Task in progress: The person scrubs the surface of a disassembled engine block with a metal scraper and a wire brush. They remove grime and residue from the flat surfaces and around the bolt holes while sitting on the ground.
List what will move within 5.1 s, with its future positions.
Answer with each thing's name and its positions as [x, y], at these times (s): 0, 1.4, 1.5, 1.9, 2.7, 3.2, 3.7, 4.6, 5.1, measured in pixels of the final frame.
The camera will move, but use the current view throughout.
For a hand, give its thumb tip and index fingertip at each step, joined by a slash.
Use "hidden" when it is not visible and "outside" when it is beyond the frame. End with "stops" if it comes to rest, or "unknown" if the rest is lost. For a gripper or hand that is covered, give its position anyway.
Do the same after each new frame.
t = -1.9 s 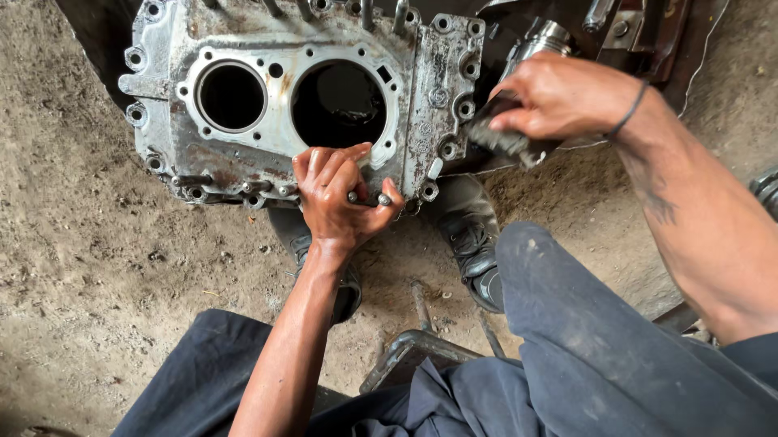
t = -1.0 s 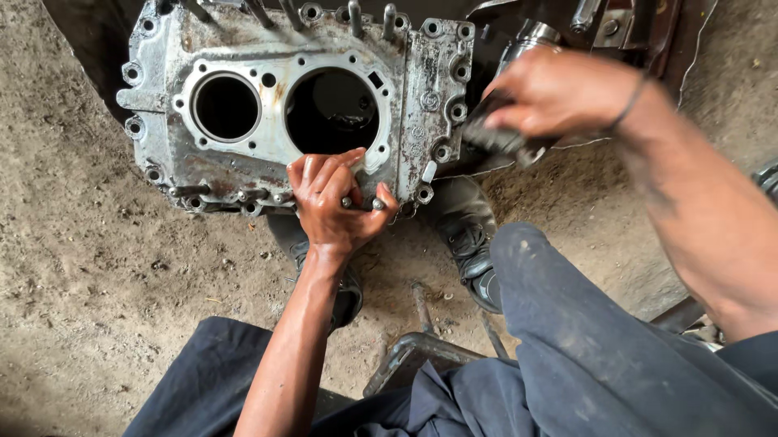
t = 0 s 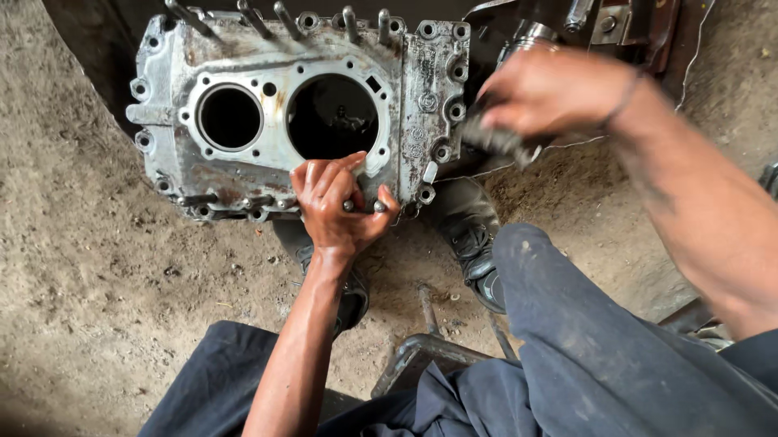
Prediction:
flat metal scraper plate: [501, 129] [506, 144] [507, 148] [516, 149] [498, 150] [511, 148] [489, 155] [493, 135] [485, 139]
right hand: [480, 130]/[487, 126] [496, 125]/[507, 121] [498, 127]/[513, 127] [508, 132]/[516, 136] [490, 135]/[510, 140] [506, 141]/[510, 123] [485, 141]/[485, 131] [495, 113]/[521, 119] [485, 115]/[505, 117]

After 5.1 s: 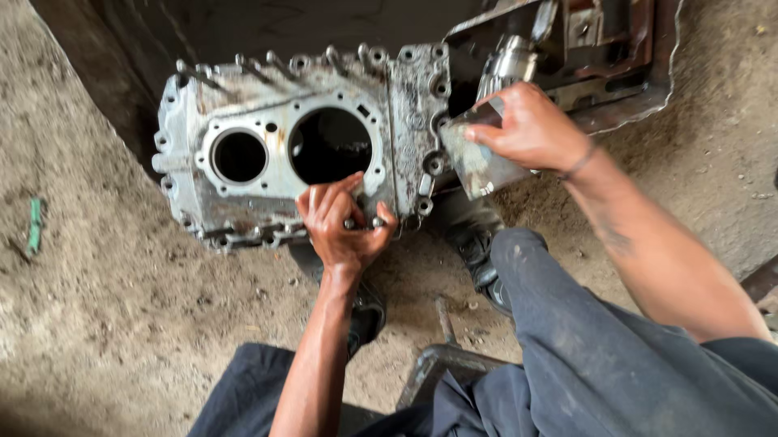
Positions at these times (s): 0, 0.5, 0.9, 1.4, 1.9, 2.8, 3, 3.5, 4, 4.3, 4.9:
flat metal scraper plate: [484, 151] [493, 144] [492, 163] [516, 137] [463, 161] [458, 161] [472, 169] [454, 157] [465, 148] [482, 138] [500, 119]
left hand: [376, 203]/[354, 224] [376, 203]/[355, 226] [377, 202]/[357, 224] [372, 202]/[352, 227] [373, 199]/[354, 225] [379, 200]/[360, 225] [380, 201]/[361, 224] [383, 190]/[365, 213] stops
right hand: [480, 128]/[502, 128] [477, 136]/[484, 131] [477, 150]/[502, 144] [500, 126]/[494, 120] [462, 145]/[468, 143] [458, 144]/[466, 153] [468, 148]/[477, 141] [462, 132]/[465, 132] [470, 127]/[469, 117] [492, 119]/[494, 113] [510, 97]/[509, 109]

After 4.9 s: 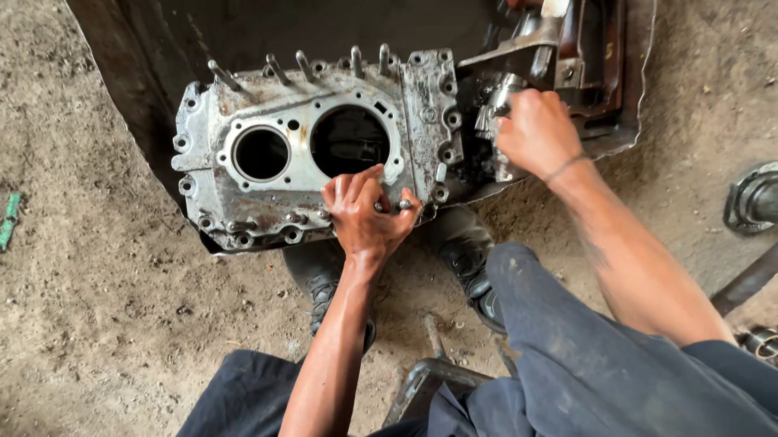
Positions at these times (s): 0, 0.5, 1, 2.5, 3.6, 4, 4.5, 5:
flat metal scraper plate: [501, 140] [484, 153] [473, 154] [488, 118] [451, 155] [448, 147] hidden hidden
left hand: [399, 193]/[381, 212] [401, 192]/[381, 210] [401, 191]/[382, 204] [402, 186]/[384, 207] [400, 186]/[381, 180] [402, 186]/[381, 176] [404, 185]/[386, 180] [403, 184]/[381, 177]
right hand: [511, 120]/[509, 131] [485, 140]/[499, 138] [476, 126]/[483, 124] [505, 114]/[505, 116] [476, 162]/[442, 136] [477, 157]/[446, 135] [482, 158]/[459, 125] [498, 143]/[460, 125]

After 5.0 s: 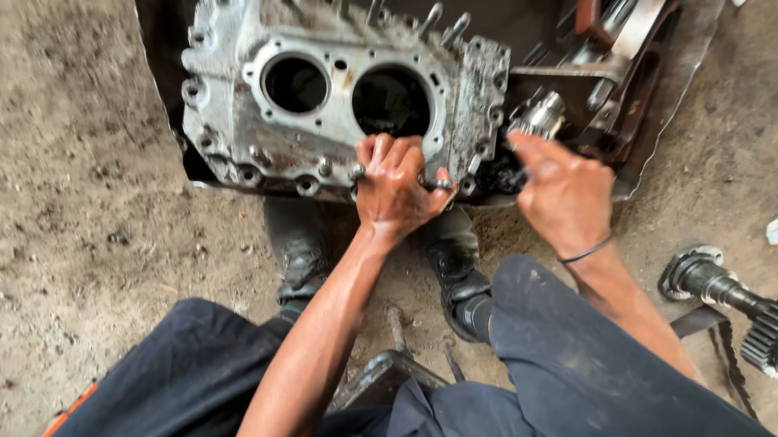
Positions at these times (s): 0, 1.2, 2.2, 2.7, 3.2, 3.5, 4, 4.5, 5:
flat metal scraper plate: hidden hidden [492, 122] [486, 109] [491, 120] [487, 109] [511, 111] [511, 95] [504, 87]
left hand: [438, 172]/[418, 157] [440, 173]/[421, 157] [435, 179]/[415, 164] [440, 173]/[421, 156] [456, 187]/[425, 161] [489, 115]/[488, 58] [483, 113]/[474, 102] [487, 105]/[468, 96] [483, 101]/[471, 88]
right hand: [542, 165]/[513, 135] [505, 151]/[488, 122] [524, 123]/[479, 106] [512, 110]/[482, 97] [502, 129]/[487, 110] [505, 119]/[495, 93] [506, 142]/[523, 126] [512, 114]/[529, 123] [508, 106]/[524, 113]

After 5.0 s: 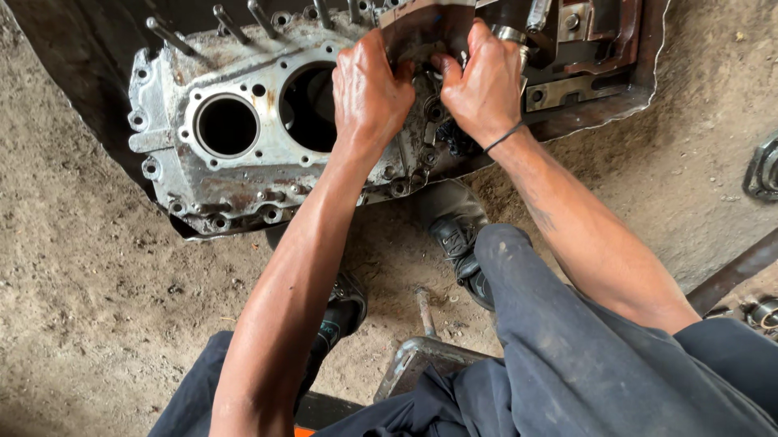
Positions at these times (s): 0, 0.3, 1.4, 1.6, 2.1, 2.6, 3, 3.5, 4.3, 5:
flat metal scraper plate: [425, 36] [433, 29] [446, 48] [438, 35] [441, 44] [448, 58] [435, 87] [433, 44] [428, 66] [403, 44]
left hand: [408, 65]/[388, 57] [405, 58]/[388, 47] [413, 75]/[399, 57] [410, 66]/[392, 53] [412, 80]/[394, 66] [408, 77]/[394, 60] [404, 95]/[387, 73] [401, 75]/[384, 64] [394, 75]/[383, 48] [391, 80]/[368, 76]
right hand: [442, 54]/[463, 55] [456, 59]/[472, 61] [455, 60]/[473, 54] [456, 61]/[466, 47] [457, 62]/[466, 46] [463, 78]/[471, 61] [457, 86]/[467, 65] [443, 76]/[459, 77] [447, 67]/[457, 54] [437, 66]/[445, 55]

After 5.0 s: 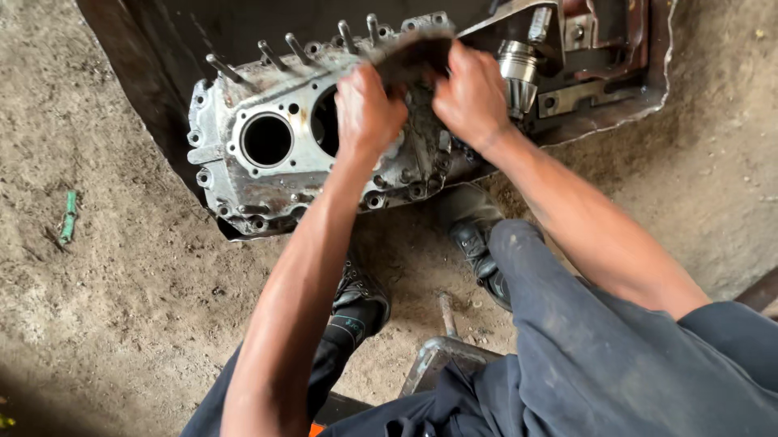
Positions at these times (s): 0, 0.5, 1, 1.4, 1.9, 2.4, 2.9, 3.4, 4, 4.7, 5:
flat metal scraper plate: [411, 58] [417, 63] [404, 65] [427, 79] [436, 80] [447, 79] [445, 70] [441, 71] [439, 73] [440, 83] [434, 92]
left hand: [402, 91]/[382, 89] [395, 80]/[379, 69] [395, 92]/[375, 95] [410, 111]/[384, 107] [413, 101]/[395, 89] [421, 94]/[404, 78] [418, 105]/[398, 93] [419, 111]/[403, 98] [420, 111]/[402, 102] [420, 105]/[397, 99] [415, 122]/[389, 119]
right hand: [443, 75]/[449, 65] [445, 74]/[451, 59] [438, 85]/[450, 81] [442, 102]/[448, 89] [452, 94]/[471, 93] [458, 98]/[470, 89] [462, 106]/[480, 112] [457, 91]/[468, 85] [460, 104]/[472, 98] [457, 109]/[472, 101] [450, 123]/[477, 128]

